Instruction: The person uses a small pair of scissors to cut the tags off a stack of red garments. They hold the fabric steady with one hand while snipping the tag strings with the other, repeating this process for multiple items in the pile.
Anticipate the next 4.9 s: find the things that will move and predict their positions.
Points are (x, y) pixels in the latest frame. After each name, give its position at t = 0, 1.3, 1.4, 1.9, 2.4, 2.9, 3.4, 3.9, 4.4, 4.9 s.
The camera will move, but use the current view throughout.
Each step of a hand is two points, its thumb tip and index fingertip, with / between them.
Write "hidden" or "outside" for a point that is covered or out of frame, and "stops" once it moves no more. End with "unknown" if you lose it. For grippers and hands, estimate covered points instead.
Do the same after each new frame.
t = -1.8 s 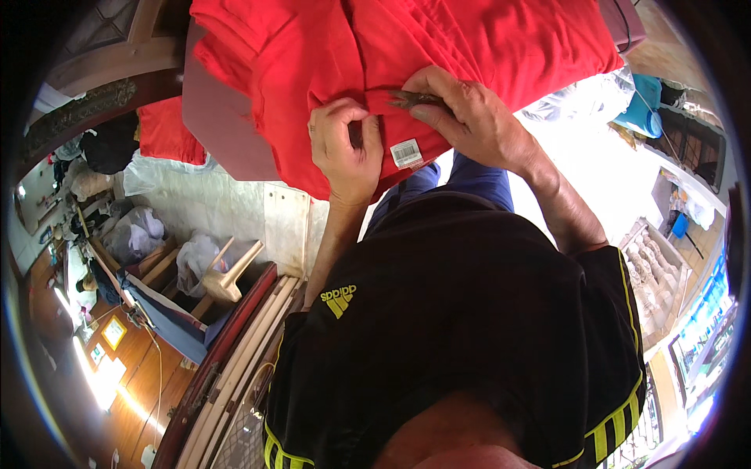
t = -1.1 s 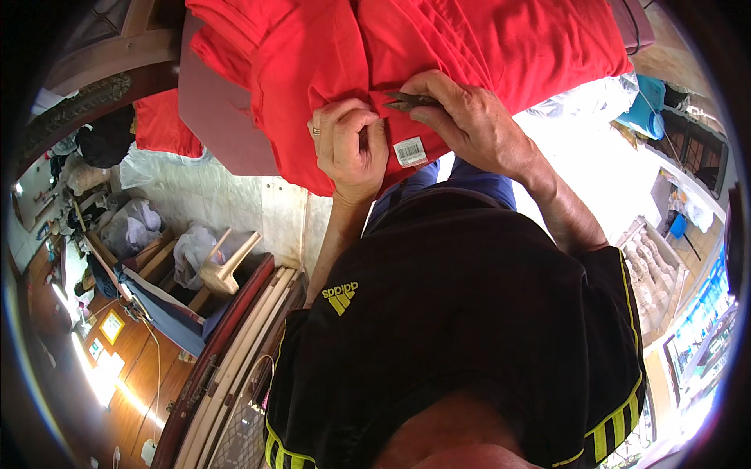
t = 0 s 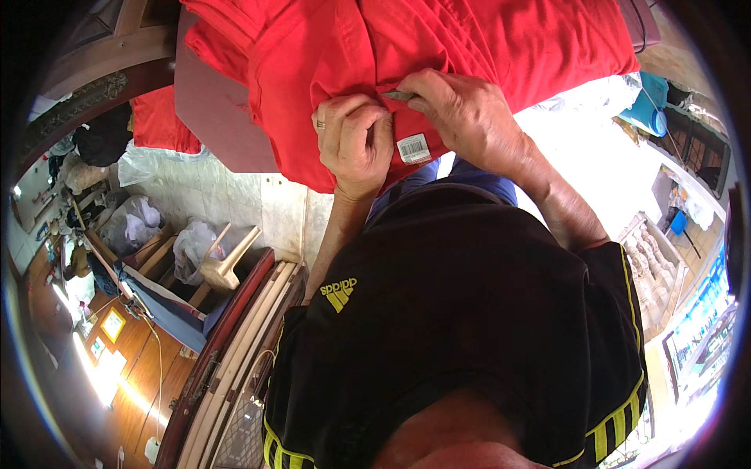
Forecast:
small metal thread snips: (401, 96) (455, 107) (454, 106) (473, 72) (492, 72) (487, 86) (451, 75) (460, 68) (453, 35) (394, 41)
red garment with barcode tag: (340, 80) (358, 74) (356, 74) (371, 61) (366, 55) (362, 49) (359, 58) (323, 61) hidden hidden
left hand: (384, 106)/(378, 109) (347, 136)/(347, 128) (369, 142)/(369, 121) (363, 34)/(371, 28) (371, 88)/(369, 80) (399, 77)/(404, 71) (383, 103)/(375, 92) (415, 93)/(407, 84) (447, 141)/(445, 114) (265, 87)/(258, 84)
right hand: (412, 103)/(408, 87) (452, 99)/(442, 90) (450, 99)/(440, 90) (453, 72)/(441, 55) (464, 83)/(452, 69) (462, 84)/(451, 64) (444, 95)/(447, 64) (443, 76)/(445, 62) (414, 51)/(407, 55) (362, 56)/(362, 50)

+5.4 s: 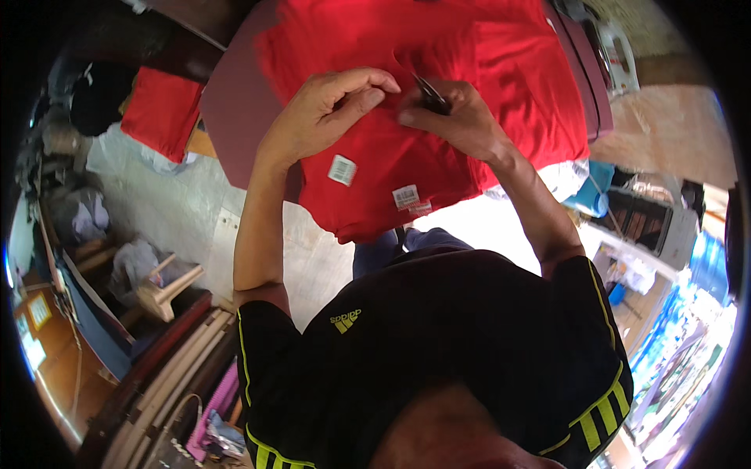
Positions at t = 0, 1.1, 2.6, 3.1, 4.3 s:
small metal thread snips: (432, 96) (414, 139) (417, 144) (399, 158) (413, 133)
red garment with barcode tag: (381, 117) (386, 101) (373, 101) (375, 104) (386, 91)
left hand: (380, 101)/(391, 84) (383, 132)/(389, 123) (375, 124)/(380, 122) (380, 125)/(385, 124) (386, 118)/(390, 115)
right hand: (400, 121)/(401, 112) (417, 150)/(427, 139) (412, 159)/(420, 145) (402, 165)/(405, 154) (409, 142)/(422, 127)

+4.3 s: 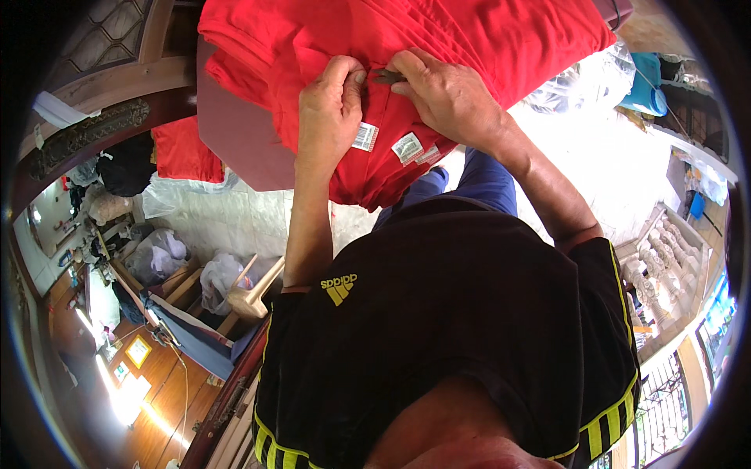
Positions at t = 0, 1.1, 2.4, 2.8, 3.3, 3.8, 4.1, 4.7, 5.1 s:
small metal thread snips: (391, 77) (388, 66) (435, 96) (433, 119) (415, 107) (415, 101) (393, 113) (419, 99) (419, 93)
red garment with barcode tag: (340, 49) (333, 80) (361, 78) (356, 89) (356, 90) (354, 97) (351, 98) (350, 104) (356, 92)
left hand: (358, 74)/(359, 70) (292, 105)/(294, 102) (324, 112)/(334, 101) (371, 136)/(361, 117) (377, 119)/(375, 114) (347, 126)/(346, 121) (348, 127)/(349, 122) (363, 140)/(353, 132) (385, 119)/(386, 112)
right hand: (392, 88)/(397, 67) (386, 77)/(385, 63) (428, 96)/(412, 81) (430, 121)/(413, 104) (418, 118)/(416, 96) (417, 114)/(417, 96) (402, 123)/(399, 105) (420, 111)/(415, 94) (420, 104)/(419, 88)

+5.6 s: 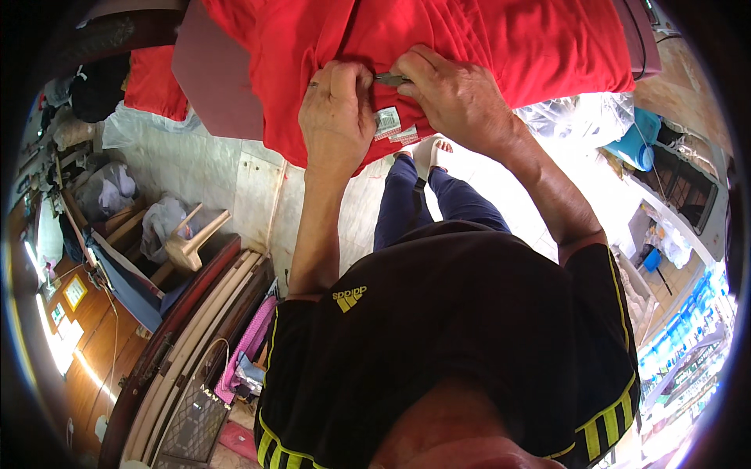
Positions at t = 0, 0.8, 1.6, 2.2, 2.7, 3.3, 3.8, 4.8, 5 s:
small metal thread snips: (392, 80) (421, 74) (414, 87) (425, 63) (471, 73) (479, 77) (441, 90) (419, 69) (433, 71)
red garment with barcode tag: (346, 49) (346, 53) (349, 60) (343, 48) (380, 27) (370, 10) (359, 19) (357, 9) (358, 6)
left hand: (356, 84)/(360, 77) (368, 88)/(370, 76) (327, 117)/(327, 117) (311, 26)/(315, 13) (358, 59)/(359, 52) (419, 66)/(423, 54) (378, 53)/(371, 53) (398, 55)/(402, 50) (392, 53)/(397, 46)
right hand: (398, 91)/(403, 72) (422, 84)/(419, 66) (414, 99)/(418, 81) (409, 73)/(404, 55) (446, 75)/(441, 60) (452, 76)/(454, 64) (431, 104)/(448, 79) (416, 79)/(431, 71) (436, 80)/(445, 68)

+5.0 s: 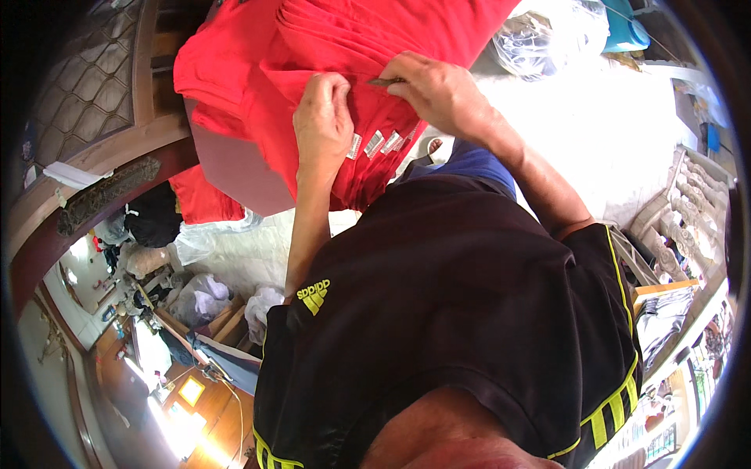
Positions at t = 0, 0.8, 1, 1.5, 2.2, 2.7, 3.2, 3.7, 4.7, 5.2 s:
small metal thread snips: (386, 82) (409, 73) (409, 77) (381, 89) (369, 88) (408, 83) (404, 131) (409, 115) (424, 66) (404, 69)
red garment with barcode tag: (299, 73) (301, 70) (302, 70) (299, 73) (292, 79) (304, 71) (308, 94) (312, 91) (316, 88) (329, 108)
left hand: (349, 89)/(346, 82) (373, 95)/(366, 80) (366, 94)/(367, 86) (358, 92)/(357, 85) (343, 92)/(340, 94) (340, 98)/(333, 89) (328, 145)/(334, 141) (325, 129)/(326, 121) (358, 95)/(354, 84) (342, 91)/(340, 87)
right hand: (393, 88)/(393, 74) (405, 81)/(403, 66) (405, 88)/(403, 71) (389, 97)/(390, 82) (381, 94)/(378, 82) (399, 96)/(389, 68) (406, 123)/(394, 112) (401, 112)/(391, 100) (400, 85)/(396, 76) (380, 82)/(373, 67)

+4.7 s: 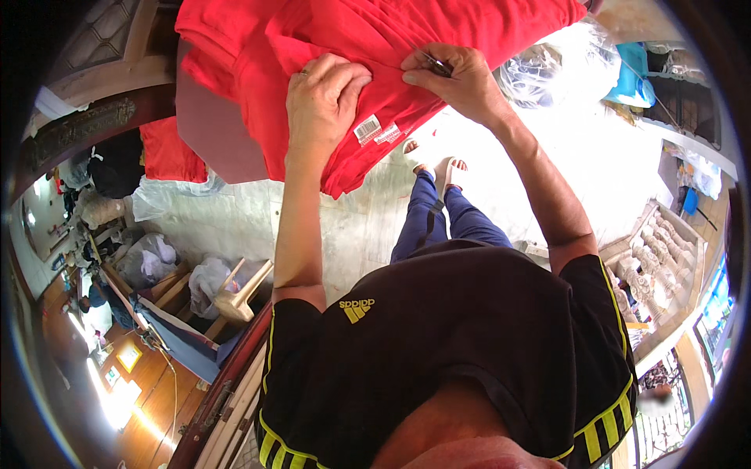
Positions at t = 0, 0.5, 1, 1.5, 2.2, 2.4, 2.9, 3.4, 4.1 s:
small metal thread snips: (438, 66) (421, 62) (400, 73) (397, 63) (379, 72) (396, 58) (406, 125) (480, 85) (385, 29)
red garment with barcode tag: (323, 59) (331, 82) (312, 51) (306, 57) (303, 62) (310, 60) (326, 71) (269, 110) hidden
left hand: (363, 77)/(363, 64) (350, 67)/(348, 63) (348, 78)/(353, 59) (354, 84)/(355, 71) (358, 89)/(359, 71) (353, 85)/(353, 58) (331, 122)/(335, 116) (391, 100)/(379, 67) (245, 108)/(246, 105)
right hand: (408, 77)/(407, 68) (392, 69)/(390, 52) (359, 82)/(367, 72) (394, 68)/(391, 58) (388, 75)/(379, 64) (379, 77)/(365, 50) (414, 114)/(399, 101) (441, 84)/(431, 75) (358, 37)/(354, 50)

